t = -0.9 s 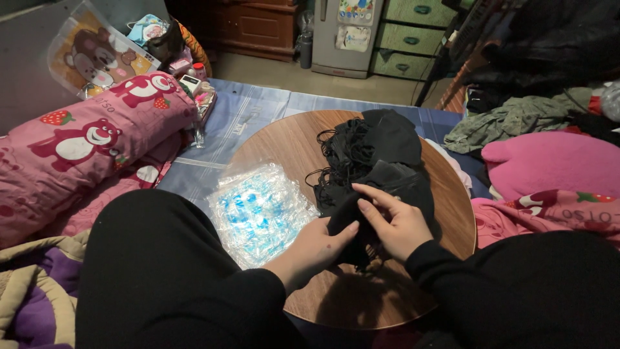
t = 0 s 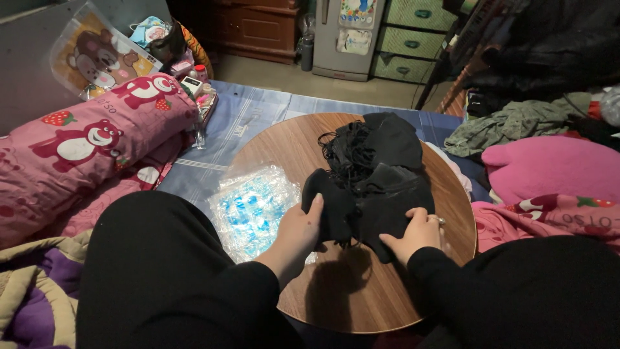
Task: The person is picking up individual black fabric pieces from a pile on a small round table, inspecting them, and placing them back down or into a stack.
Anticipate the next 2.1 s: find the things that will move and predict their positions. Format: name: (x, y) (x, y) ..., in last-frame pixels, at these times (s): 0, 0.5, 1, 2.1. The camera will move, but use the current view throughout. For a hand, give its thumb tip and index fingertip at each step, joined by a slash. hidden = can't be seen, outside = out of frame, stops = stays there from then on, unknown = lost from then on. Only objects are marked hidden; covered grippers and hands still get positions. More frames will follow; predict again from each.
right hand: (385, 239)/(411, 217) (390, 244)/(410, 225) (384, 251)/(404, 238) (381, 255)/(397, 248)

